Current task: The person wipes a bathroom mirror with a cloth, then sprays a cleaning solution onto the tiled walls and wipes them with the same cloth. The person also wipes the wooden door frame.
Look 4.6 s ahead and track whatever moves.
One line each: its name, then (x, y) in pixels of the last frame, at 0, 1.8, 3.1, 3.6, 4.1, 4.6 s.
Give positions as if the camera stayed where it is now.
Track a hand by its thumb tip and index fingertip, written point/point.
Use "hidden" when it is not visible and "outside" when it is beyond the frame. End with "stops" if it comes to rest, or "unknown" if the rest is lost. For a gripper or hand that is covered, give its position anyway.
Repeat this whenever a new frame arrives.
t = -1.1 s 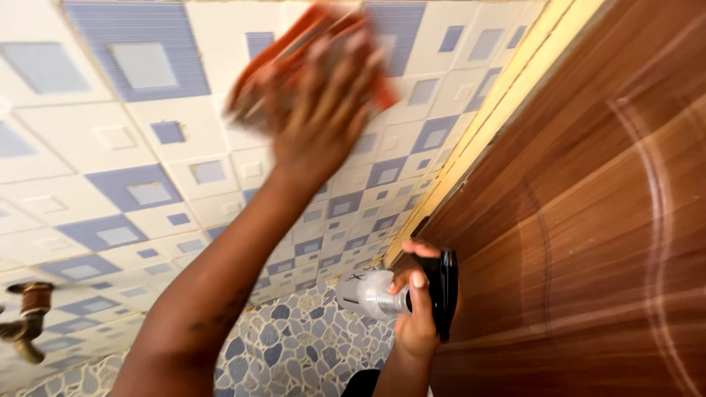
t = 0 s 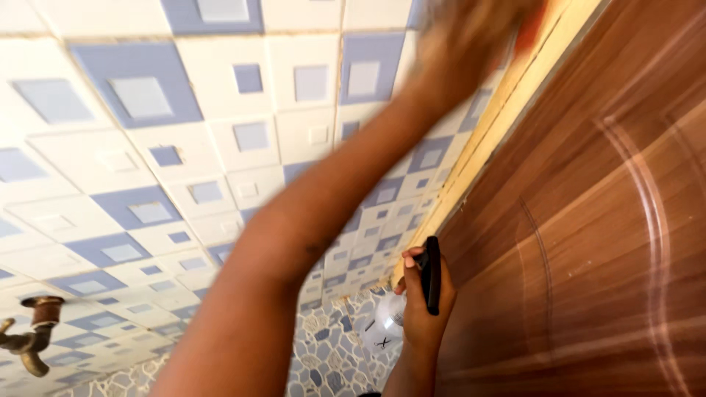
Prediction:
orange and beige striped cloth: (491, 28) outside (488, 57) outside outside outside
clear spray bottle with black trigger: (399, 311) (389, 305) (510, 351) hidden hidden hidden
left hand: (488, 24)/outside outside (465, 113)/(532, 67) outside outside outside
right hand: (407, 255)/(409, 250) (396, 255)/(399, 250) (506, 287)/(504, 279) unknown

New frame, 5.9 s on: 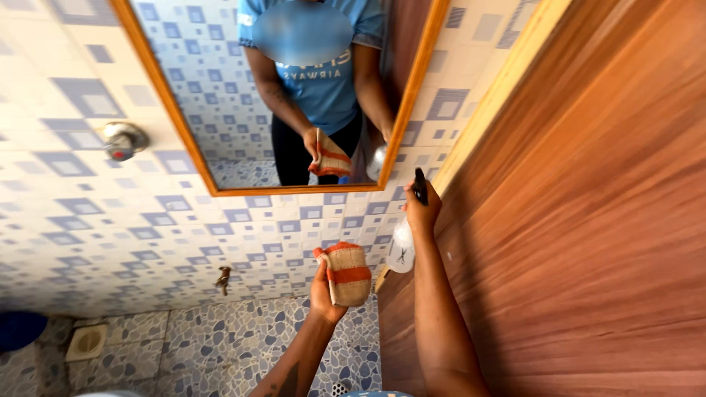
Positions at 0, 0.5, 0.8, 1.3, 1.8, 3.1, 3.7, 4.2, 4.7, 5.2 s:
orange and beige striped cloth: (346, 275) (231, 318) (181, 331) (202, 336) (176, 357) outside outside outside (127, 386) (277, 329)
clear spray bottle with black trigger: (406, 229) (298, 271) (272, 287) (312, 285) (290, 323) outside outside outside stops
left hand: (321, 259)/(341, 249) (197, 312)/(221, 297) (147, 326)/(172, 308) (171, 330)/(190, 315) (129, 373)/(158, 338) outside outside outside (59, 389)/(109, 365) (267, 297)/(264, 301)
right hand: (407, 186)/(409, 185) (270, 243)/(271, 240) (247, 250)/(249, 247) (280, 278)/(284, 269) (228, 330)/(229, 322) outside outside outside (149, 352)/(136, 355) (276, 302)/(252, 295)

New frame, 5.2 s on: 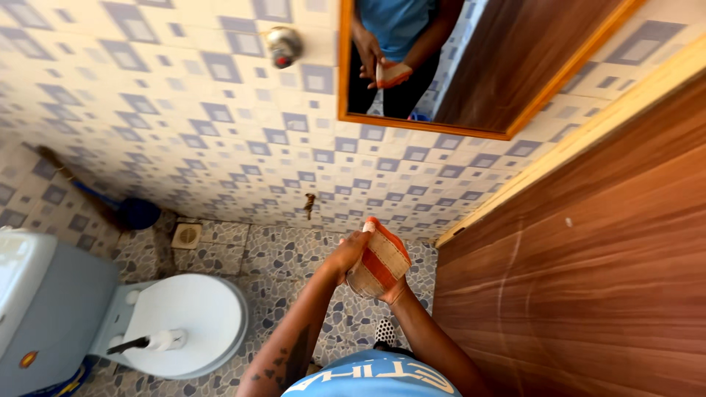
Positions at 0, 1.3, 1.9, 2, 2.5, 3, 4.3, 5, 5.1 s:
orange and beige striped cloth: (379, 260) (542, 132) outside outside outside (685, 17) outside outside outside
left hand: (370, 230)/(361, 234) (442, 141)/(443, 146) (429, 102)/(454, 116) (429, 101)/(455, 113) (435, 96)/(457, 110) (424, 97)/(450, 118) (415, 97)/(442, 121) stops
right hand: (389, 235)/(368, 225) (540, 127)/(556, 134) outside outside outside (645, 12)/outside (674, 5)/outside outside outside

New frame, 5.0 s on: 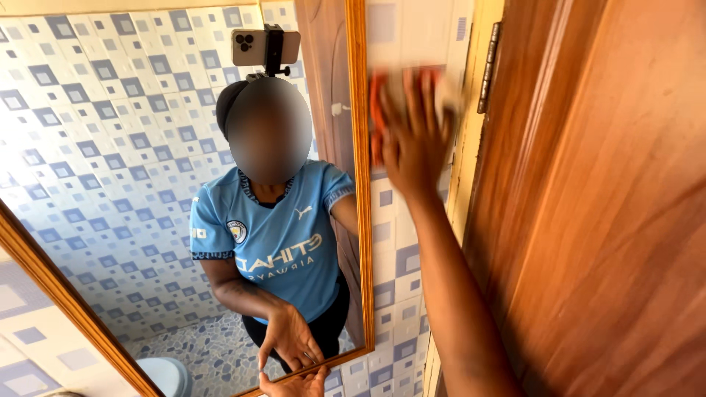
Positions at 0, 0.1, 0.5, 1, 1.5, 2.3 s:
orange and beige striped cloth: (413, 108) (411, 175) (412, 5) (402, 232) (405, 142) (394, 260)
right hand: (390, 128)/(385, 95) (386, 186)/(380, 156) (387, 6)/outside (374, 244)/(383, 213) (365, 184)/(386, 143) (377, 273)/(397, 243)

